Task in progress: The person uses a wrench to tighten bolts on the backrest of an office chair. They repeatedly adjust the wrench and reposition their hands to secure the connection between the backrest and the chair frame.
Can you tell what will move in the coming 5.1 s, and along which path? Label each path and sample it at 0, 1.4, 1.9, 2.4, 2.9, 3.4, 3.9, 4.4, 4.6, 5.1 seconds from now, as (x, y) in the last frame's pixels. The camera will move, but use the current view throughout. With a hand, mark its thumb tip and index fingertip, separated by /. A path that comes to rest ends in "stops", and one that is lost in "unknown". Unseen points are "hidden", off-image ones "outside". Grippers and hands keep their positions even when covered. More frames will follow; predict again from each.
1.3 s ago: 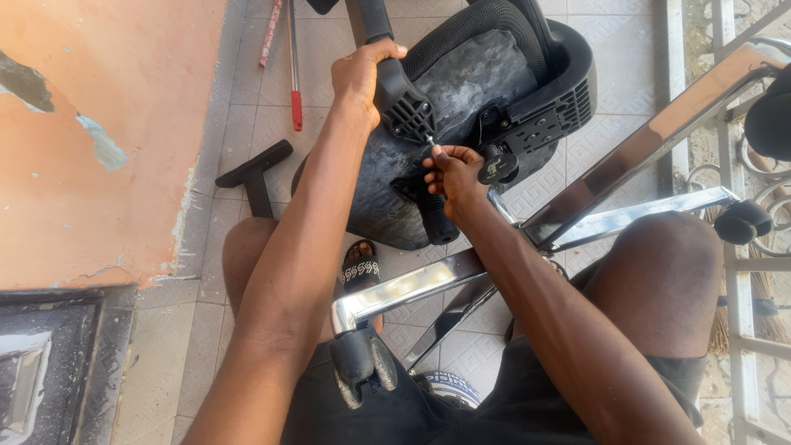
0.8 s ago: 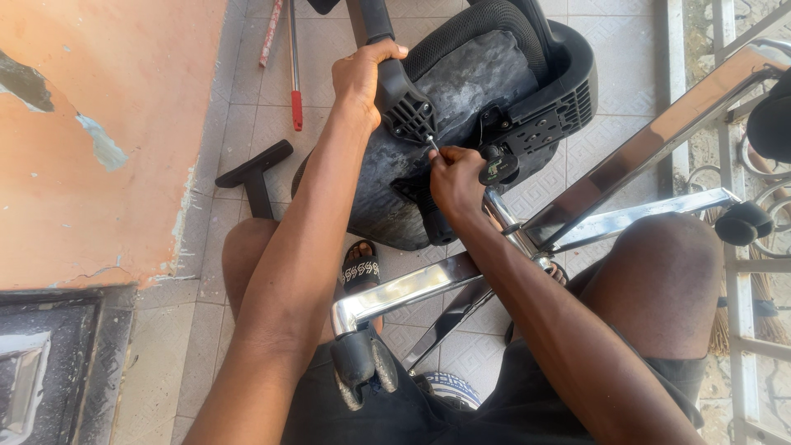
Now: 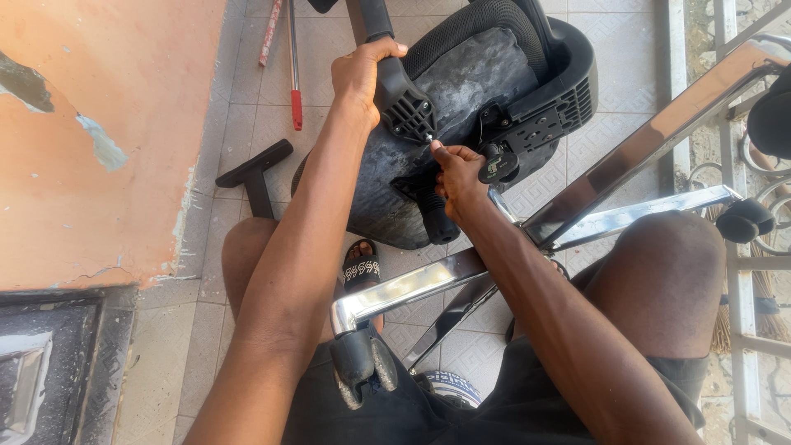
right hand: (433, 144)/(438, 157) (452, 156)/(444, 159) (435, 136)/(440, 152) (453, 139)/(426, 158) (463, 143)/(420, 150) (454, 148)/(450, 157) (454, 146)/(424, 151) (427, 170)/(448, 148) (434, 173)/(455, 144) (466, 149)/(437, 155)

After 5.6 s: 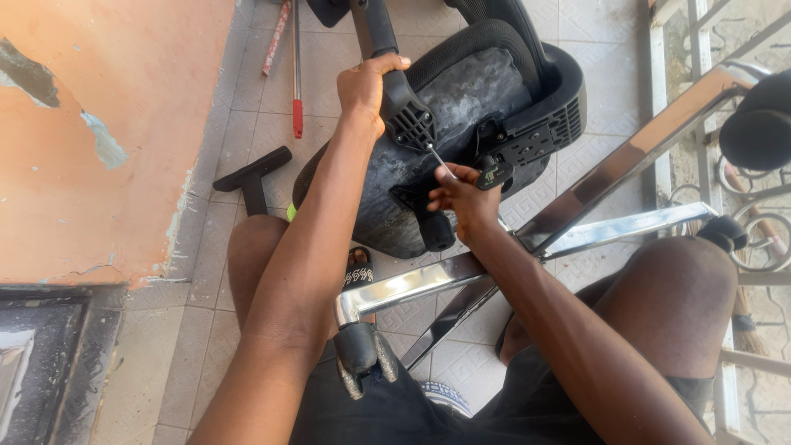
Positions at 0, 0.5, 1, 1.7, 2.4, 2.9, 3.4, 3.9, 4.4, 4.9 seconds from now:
left hand: (403, 63)/(394, 67) (398, 64)/(390, 70) (398, 65)/(390, 71) (400, 65)/(393, 71) (393, 61)/(394, 67) (390, 62)/(390, 65) (392, 63)/(387, 63) (392, 62)/(389, 64) (384, 53)/(372, 63) (423, 160)/(426, 170)
right hand: (441, 169)/(442, 167) (446, 166)/(415, 173) (429, 180)/(436, 154) (448, 162)/(437, 164) (448, 153)/(432, 159) (445, 163)/(438, 168) (454, 160)/(421, 168) (442, 150)/(416, 159) (445, 154)/(420, 171) (442, 155)/(433, 166)

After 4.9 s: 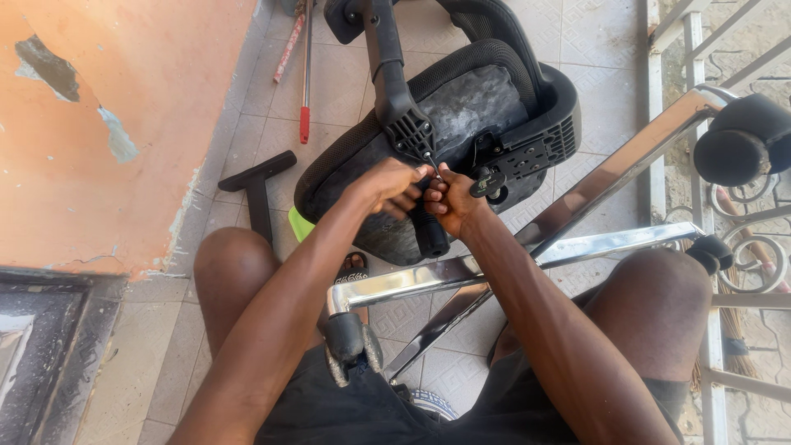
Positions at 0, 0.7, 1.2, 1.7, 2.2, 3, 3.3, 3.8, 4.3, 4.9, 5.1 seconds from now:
left hand: (425, 167)/(428, 177) (430, 160)/(435, 162) (433, 156)/(436, 168) (438, 156)/(444, 165) (435, 160)/(444, 168) (435, 162)/(447, 166) (441, 162)/(443, 168) (441, 161)/(445, 175) (442, 162)/(446, 168) stops
right hand: (445, 164)/(436, 174) (449, 168)/(434, 188) (453, 174)/(435, 195) (449, 181)/(450, 199) (451, 180)/(441, 189) (453, 189)/(446, 195) (454, 179)/(442, 197) (444, 176)/(443, 184) (445, 175)/(440, 195) (446, 184)/(443, 187) (453, 186)/(447, 201)

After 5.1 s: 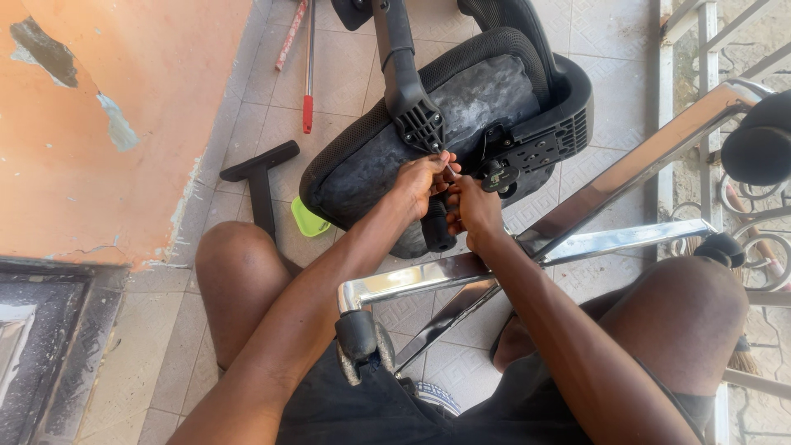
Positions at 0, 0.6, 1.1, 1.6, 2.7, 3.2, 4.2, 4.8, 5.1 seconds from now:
right hand: (462, 178)/(454, 194) (465, 167)/(452, 186) (467, 171)/(453, 187) (458, 156)/(448, 166) (454, 168)/(457, 187) (458, 164)/(447, 178) (457, 165)/(454, 169) (472, 166)/(453, 180) (452, 171)/(452, 188)

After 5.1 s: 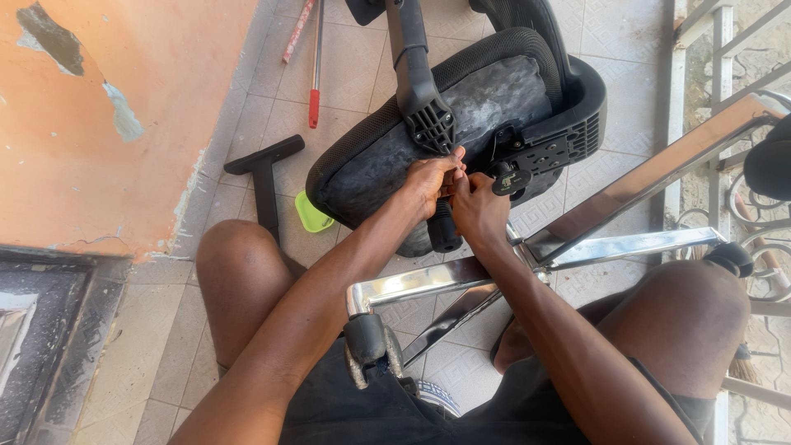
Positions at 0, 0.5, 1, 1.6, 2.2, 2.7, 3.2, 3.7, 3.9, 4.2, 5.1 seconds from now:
right hand: (459, 173)/(457, 190) (470, 168)/(458, 182) (473, 170)/(465, 175) (459, 164)/(446, 188) (455, 171)/(462, 184) (474, 172)/(461, 178) (461, 172)/(466, 194) (466, 169)/(448, 188) (451, 172)/(462, 185) (466, 156)/(455, 179) (464, 187)/(473, 195)

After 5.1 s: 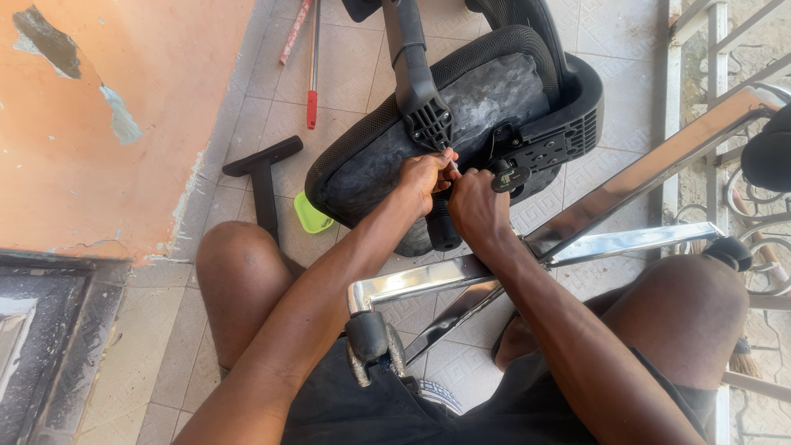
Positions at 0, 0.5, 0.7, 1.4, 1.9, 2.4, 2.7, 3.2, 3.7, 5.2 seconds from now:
left hand: (451, 152)/(455, 160) (451, 145)/(454, 158) (447, 148)/(460, 157) (448, 148)/(455, 158) (448, 147)/(456, 162) (444, 148)/(459, 156) (437, 150)/(453, 158) (445, 150)/(459, 163) (455, 166)/(466, 180) (422, 138)/(439, 151)
right hand: (460, 185)/(469, 193) (458, 170)/(445, 192) (458, 165)/(457, 173) (453, 177)/(462, 187) (457, 162)/(457, 183) (467, 167)/(464, 180) (463, 173)/(452, 188) (458, 185)/(462, 174) (452, 185)/(456, 197) (429, 155)/(427, 170)

